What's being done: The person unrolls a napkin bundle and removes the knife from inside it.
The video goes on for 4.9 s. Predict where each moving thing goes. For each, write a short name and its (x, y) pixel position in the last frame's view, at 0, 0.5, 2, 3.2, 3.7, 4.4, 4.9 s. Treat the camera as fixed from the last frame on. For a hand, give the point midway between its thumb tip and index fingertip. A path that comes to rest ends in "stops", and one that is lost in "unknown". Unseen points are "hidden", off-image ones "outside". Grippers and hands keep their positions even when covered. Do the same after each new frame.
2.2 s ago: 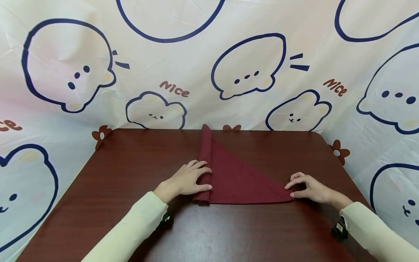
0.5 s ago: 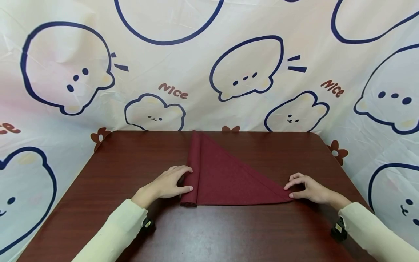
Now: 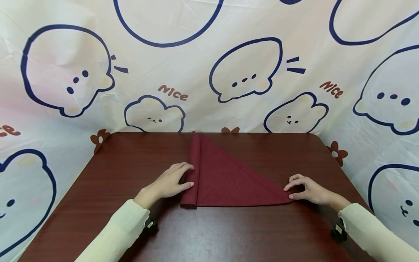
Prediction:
burgundy cloth napkin: (224, 179) (224, 179) (219, 178) (218, 178) (218, 178) (216, 178) (215, 178)
left hand: (190, 176) (199, 178) (182, 180) (187, 178) (191, 182) (183, 182) (179, 181)

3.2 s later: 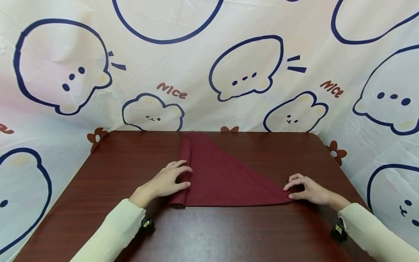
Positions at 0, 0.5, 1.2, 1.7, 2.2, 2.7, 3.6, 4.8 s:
left hand: (186, 177) (190, 181) (182, 181) (178, 180) (173, 178) (165, 179) (167, 178) (173, 183)

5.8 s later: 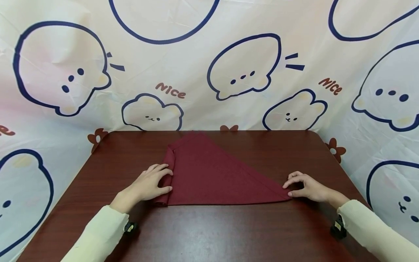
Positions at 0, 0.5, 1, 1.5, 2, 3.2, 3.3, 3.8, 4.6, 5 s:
left hand: (168, 181) (163, 180) (156, 181) (157, 180) (166, 179) (157, 181) (157, 181) (152, 180) (154, 179) (159, 181)

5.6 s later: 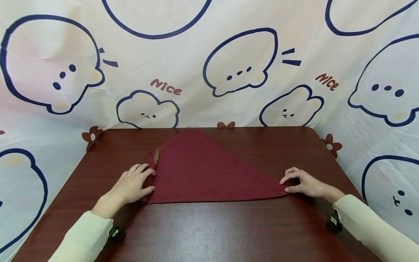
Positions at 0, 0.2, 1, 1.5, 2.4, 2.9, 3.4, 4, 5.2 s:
bronze-colored table knife: (156, 156) (154, 156) (149, 158) (146, 159) (146, 159) (146, 160) (145, 160) (144, 161) (138, 162)
left hand: (151, 182) (149, 181) (141, 179) (138, 180) (142, 179) (142, 182) (141, 182) (137, 183) (133, 184)

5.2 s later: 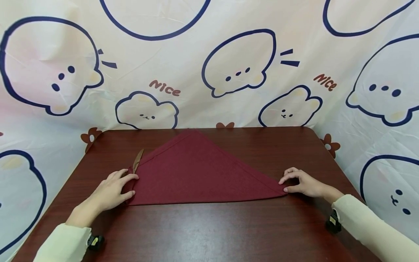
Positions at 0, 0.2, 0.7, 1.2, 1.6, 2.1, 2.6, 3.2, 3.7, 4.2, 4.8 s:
bronze-colored table knife: (137, 163) (137, 163) (136, 163) (133, 164) (127, 165) (127, 166) (127, 165) (126, 165) (124, 166) (121, 168) (116, 173)
left hand: (133, 185) (132, 187) (129, 188) (123, 185) (116, 185) (117, 185) (121, 189) (115, 188) (112, 187) (108, 186) (101, 187)

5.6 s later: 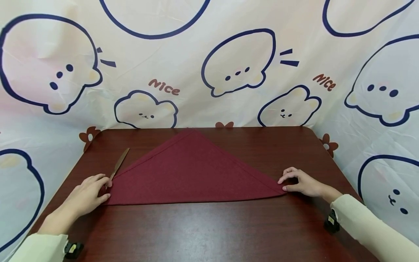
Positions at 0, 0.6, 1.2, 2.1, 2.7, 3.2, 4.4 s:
left hand: (106, 191) (103, 192) (100, 190) (88, 190) (83, 191) (79, 195) (80, 192)

